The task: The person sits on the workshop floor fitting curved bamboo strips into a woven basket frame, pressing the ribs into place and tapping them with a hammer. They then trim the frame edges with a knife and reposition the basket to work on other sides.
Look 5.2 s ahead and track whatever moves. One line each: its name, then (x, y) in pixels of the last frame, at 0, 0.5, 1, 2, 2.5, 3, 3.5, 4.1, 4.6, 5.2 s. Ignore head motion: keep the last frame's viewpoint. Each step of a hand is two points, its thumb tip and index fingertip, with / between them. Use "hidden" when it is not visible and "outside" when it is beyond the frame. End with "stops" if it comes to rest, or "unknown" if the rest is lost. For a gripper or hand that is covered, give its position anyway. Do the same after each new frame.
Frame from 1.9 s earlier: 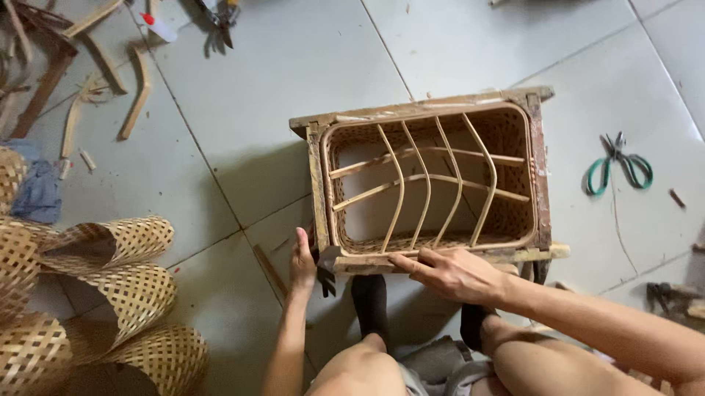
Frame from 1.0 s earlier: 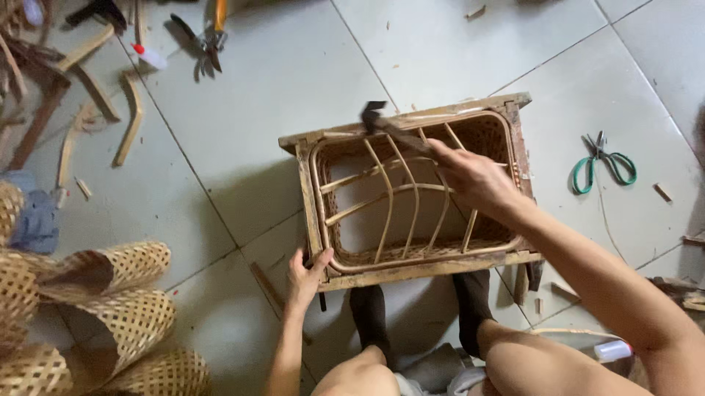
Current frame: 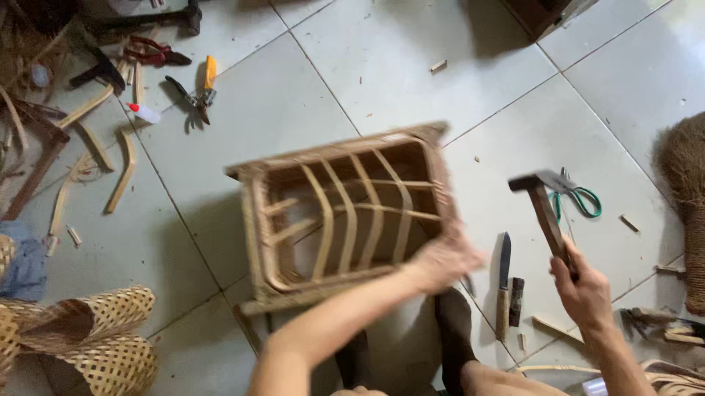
claw hammer with wooden handle: (549, 223) (549, 234) outside (528, 254) (627, 248) stops
wooden mold with woven basket and pale side panel: (344, 222) (210, 168) (212, 158) (220, 144) stops
dark wooden mold with woven basket: (545, 11) (545, 11) outside (527, 122) (530, 114) (523, 121) (492, 137) (477, 145) (447, 199) (439, 215)
green-handled scissors: (573, 196) (573, 196) (573, 196) (573, 196) (573, 196) (566, 230) (586, 249) stops
knife with dark blade and wooden handle: (503, 286) (503, 286) (503, 286) (503, 286) (503, 286) (503, 286) (501, 286) (544, 288) (545, 251) (545, 251)
black tubular socket wrench: (517, 301) (517, 301) (517, 301) (517, 301) (517, 301) (517, 301) (532, 300) (547, 299) (549, 268) (549, 268)
left hand: (462, 257)/(470, 261) (330, 215)/(326, 198) (330, 206)/(320, 198) (340, 221)/(342, 199) (494, 214)/(500, 177) (499, 230)/(485, 204) (397, 203)/(405, 169) (497, 206)/(520, 185) (443, 262)/(440, 254) (441, 282)/(455, 265)
right hand: (553, 261)/(562, 234) (554, 271)/(552, 258) (604, 13)/(605, 23) (502, 300)/(505, 292) (586, 263)/(602, 263) (567, 235)/(578, 230) (496, 300)/(507, 276) (530, 311)/(562, 300) (530, 352)/(556, 340) (588, 374)/(610, 363)

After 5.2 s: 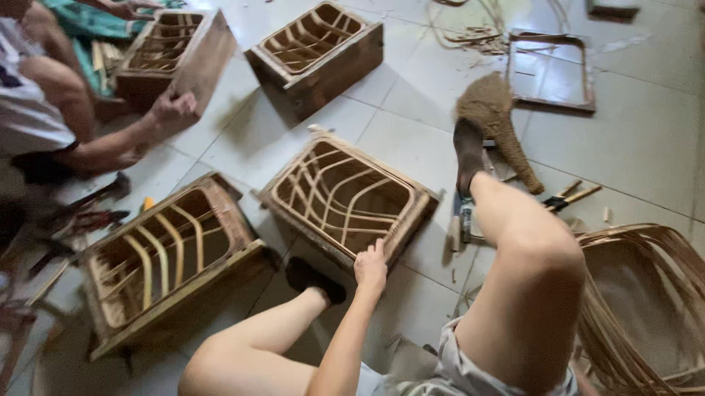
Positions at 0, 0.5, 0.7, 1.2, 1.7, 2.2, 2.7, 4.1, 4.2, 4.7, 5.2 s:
dark wooden mold with woven basket: (347, 204) (371, 231) (369, 232) (366, 228) (371, 229) (372, 225) (375, 226) (374, 227) (374, 227) (374, 227) (373, 220)
bunch of curved bamboo strips: (342, 200) (342, 200) (363, 224) (365, 216) (369, 212) (373, 205) (367, 183) (381, 209) (387, 202) (370, 210) (359, 211)
left hand: (378, 252)/(380, 234) (367, 308)/(372, 296) (340, 289)/(342, 283) (301, 246)/(313, 245) (315, 243)/(316, 249) (336, 237)/(313, 240) (333, 241)/(314, 241) (334, 242)/(314, 242) (335, 243)/(313, 242) (331, 234)/(314, 241) (325, 227)/(313, 236)
right hand: (519, 260)/(527, 244) (434, 241)/(430, 221) (336, 273)/(339, 258) (317, 240)/(323, 232) (312, 234)/(324, 229) (316, 231)/(325, 229) (325, 213)/(326, 203) (351, 170)/(352, 176) (347, 167)/(347, 172) (338, 176)/(341, 180) (324, 184)/(332, 187)

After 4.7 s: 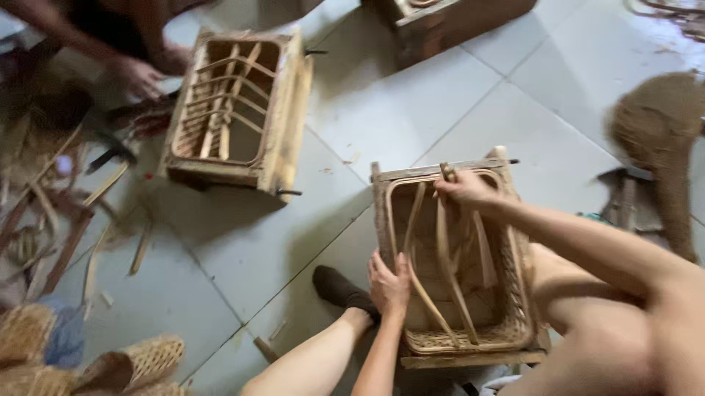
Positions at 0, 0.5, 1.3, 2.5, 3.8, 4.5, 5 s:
dark wooden mold with woven basket: (457, 264) (458, 255) (457, 262) (448, 247) (440, 249) (444, 241) (439, 241)
bunch of curved bamboo strips: (457, 236) (451, 229) (447, 221) (334, 245) (155, 199) stops
long flat bamboo strip: hidden hidden hidden hidden hidden (390, 229) (512, 110)
left hand: (401, 254)/(377, 250) (396, 244)/(377, 243) (398, 252)/(377, 243) (308, 243)/(310, 236) (394, 245)/(370, 229) (390, 238)/(367, 226) (381, 215)/(364, 216)
right hand: (432, 186)/(433, 190) (410, 187)/(417, 190) (409, 196)/(406, 199) (349, 247)/(341, 235) (422, 235)/(430, 232) (393, 250)/(394, 243) (512, 164)/(509, 158)

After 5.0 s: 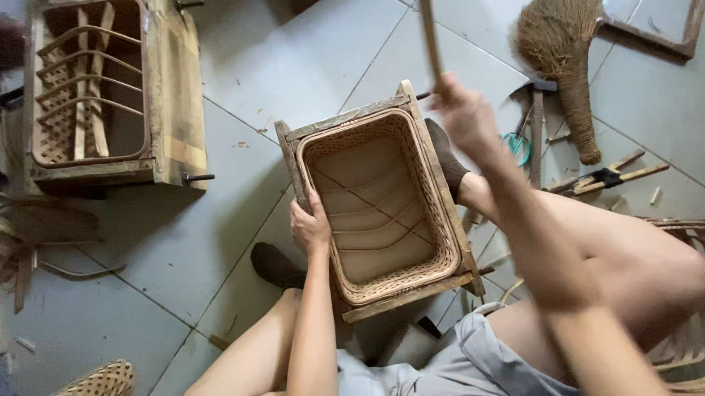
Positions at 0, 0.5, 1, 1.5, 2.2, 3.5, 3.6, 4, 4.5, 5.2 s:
dark wooden mold with woven basket: (377, 207) (369, 198) (364, 190) (361, 189) (363, 182) (360, 177) (358, 176) (356, 179) (359, 180) (362, 168)
long flat bamboo strip: (432, 44) (477, 117) stops
bunch of thin bamboo sticks: (369, 215) (369, 215) (359, 209) (361, 217) (357, 205) (360, 187) (359, 212) (427, 106) (475, 93) (475, 93)
left hand: (312, 190)/(297, 194) (310, 190)/(294, 194) (308, 186)/(292, 190) (306, 182)/(289, 187) (304, 183)/(286, 189) (299, 174)/(282, 179) (298, 172)/(280, 174) (446, 234)/(408, 240) (449, 248)/(411, 252) (395, 195)/(385, 203)
right hand: (438, 105)/(434, 98) (357, 226)/(356, 220) (367, 248)/(365, 240) (365, 241)/(368, 239) (353, 219)/(345, 213) (343, 211)/(350, 200) (355, 225)/(357, 214) (436, 121)/(434, 121) (392, 189)/(389, 176) (395, 194)/(387, 179)

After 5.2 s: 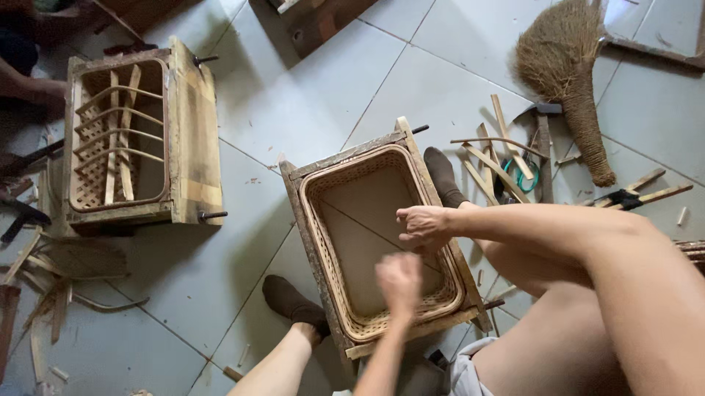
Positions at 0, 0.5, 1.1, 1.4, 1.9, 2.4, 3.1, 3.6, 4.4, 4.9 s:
dark wooden mold with woven basket: (380, 242) (380, 242) (380, 242) (380, 242) (383, 241) (369, 249) (369, 249) (367, 236) stops
black tubular socket wrench: (513, 219) (513, 219) (513, 219) (513, 219) (513, 219) (513, 219) (501, 188) (400, 154) (405, 148) (426, 138)
rectangular bamboo hoop: (381, 242) (384, 238) (383, 237) (364, 230) (512, 71) (532, 106) stops
left hand: (418, 258)/(408, 265) (380, 255)/(346, 244) (364, 226)/(353, 220) (335, 220)/(337, 210) (419, 326)/(418, 302) (437, 308)/(434, 286) (281, 200)/(265, 193) (288, 186)/(295, 196) stops
right hand: (418, 254)/(410, 236) (438, 284)/(436, 269) (446, 290)/(446, 284) (377, 317)/(382, 301) (512, 165)/(507, 159) (513, 230)/(513, 220) (490, 194)/(499, 178) (399, 172)/(399, 162) (406, 166)/(407, 158) (394, 145)/(396, 143)

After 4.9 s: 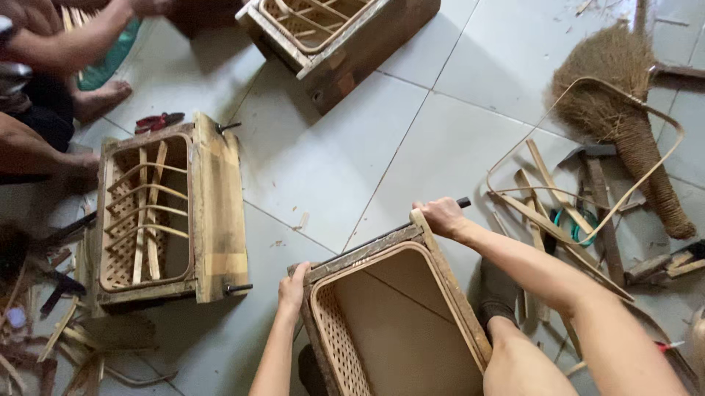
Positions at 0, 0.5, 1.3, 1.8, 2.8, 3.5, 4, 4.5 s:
dark wooden mold with woven basket: (394, 324) (401, 324) (406, 319) (396, 322) (373, 323) (373, 321) (375, 325) (383, 326)
black tubular socket wrench: (454, 205) (459, 201) (454, 197) (454, 199) (440, 207) (442, 208) (442, 209) (356, 239)
left hand: (306, 263)/(309, 279) (309, 256)/(302, 255) (311, 254)/(302, 254) (301, 255)/(283, 254) (282, 263)/(270, 263) (283, 264)/(268, 263) (283, 266)/(267, 265) (290, 261)/(290, 255)
right hand: (417, 215)/(419, 212) (421, 227)/(422, 222) (458, 235)/(451, 231) (418, 195)/(413, 193) (405, 208)/(400, 199) (408, 208)/(406, 199) (424, 215)/(413, 209) (353, 244)/(341, 238)

